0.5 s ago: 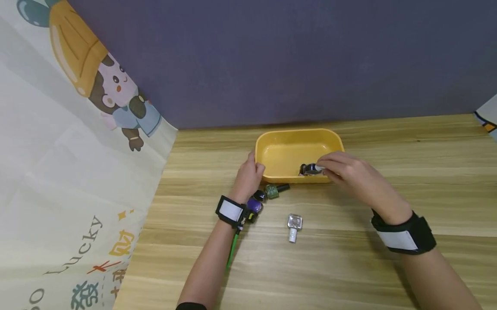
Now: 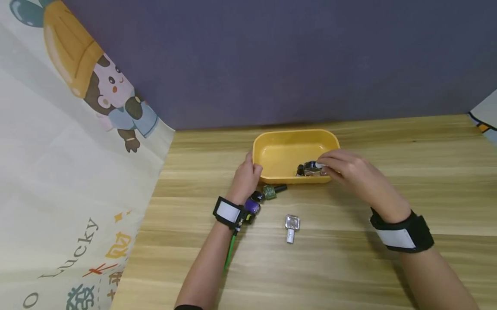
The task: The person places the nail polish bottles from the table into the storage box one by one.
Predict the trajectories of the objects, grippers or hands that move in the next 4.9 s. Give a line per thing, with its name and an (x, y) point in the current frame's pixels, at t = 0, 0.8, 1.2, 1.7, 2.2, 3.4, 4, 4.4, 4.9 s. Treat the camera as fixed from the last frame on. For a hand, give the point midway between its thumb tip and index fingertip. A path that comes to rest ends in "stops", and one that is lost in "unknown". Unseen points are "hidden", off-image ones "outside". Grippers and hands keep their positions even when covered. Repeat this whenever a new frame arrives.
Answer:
dark nail polish bottle with white cap: (312, 166) (316, 165) (317, 164) (320, 161) (322, 159) (321, 157) (321, 157) (322, 154) (324, 153)
right hand: (325, 168) (328, 166) (329, 166) (331, 163) (334, 160) (332, 159) (330, 158) (332, 156) (333, 154)

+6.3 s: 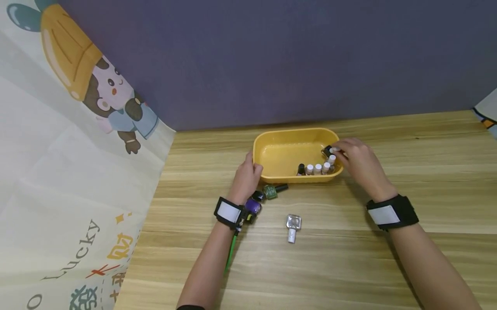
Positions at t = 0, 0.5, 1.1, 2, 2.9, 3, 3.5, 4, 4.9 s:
right hand: (337, 151) (335, 150) (335, 150) (334, 150) (316, 160) (312, 162) (303, 173) (293, 183) (285, 196)

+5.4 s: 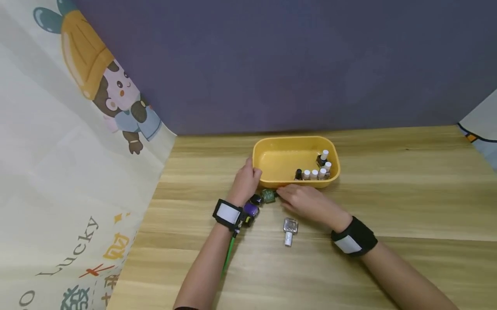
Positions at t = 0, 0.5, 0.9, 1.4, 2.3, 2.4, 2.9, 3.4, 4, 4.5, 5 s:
green nail polish bottle with black cap: (273, 195) (273, 196) (273, 197) (273, 197) (276, 197) (277, 197) (279, 197) (280, 195) (280, 194) stops
right hand: (282, 201) (288, 197) (286, 202) (289, 198) (285, 197) (285, 197) (285, 197) (286, 195) (287, 193) stops

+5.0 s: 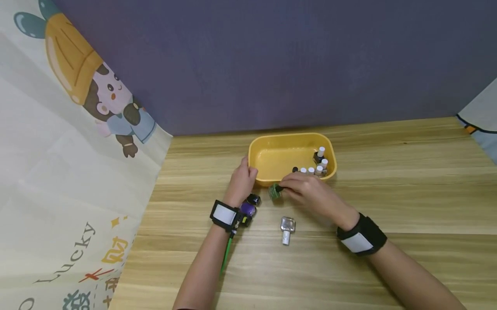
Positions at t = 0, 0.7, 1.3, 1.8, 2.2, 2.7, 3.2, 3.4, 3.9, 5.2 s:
green nail polish bottle with black cap: (278, 189) (281, 186) (281, 184) (282, 181) (285, 177) (289, 173) (291, 170) (291, 170) (295, 165) (304, 159)
right hand: (285, 190) (288, 186) (290, 185) (291, 183) (295, 177) (300, 173) (301, 171) (302, 171) (305, 167) (316, 160)

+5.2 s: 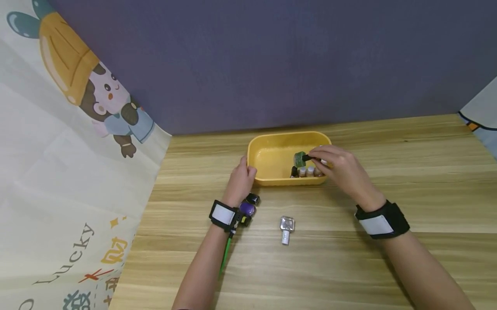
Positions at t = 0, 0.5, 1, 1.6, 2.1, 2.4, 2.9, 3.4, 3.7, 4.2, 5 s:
green nail polish bottle with black cap: (304, 158) (306, 158) (309, 157) (313, 158) stops
right hand: (315, 160) (317, 159) (319, 157) (320, 157) (320, 158) (321, 159) (319, 160) (320, 159) (319, 158) (317, 159) (304, 171)

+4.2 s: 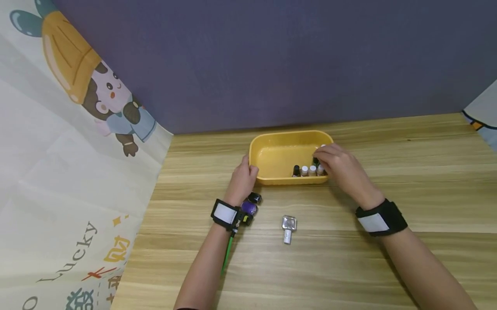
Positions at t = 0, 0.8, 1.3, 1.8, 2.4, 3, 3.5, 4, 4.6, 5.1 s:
right hand: (320, 159) (307, 170) (300, 177) (297, 183) (293, 191) (292, 200) (294, 212) (293, 220) (289, 227) (288, 231)

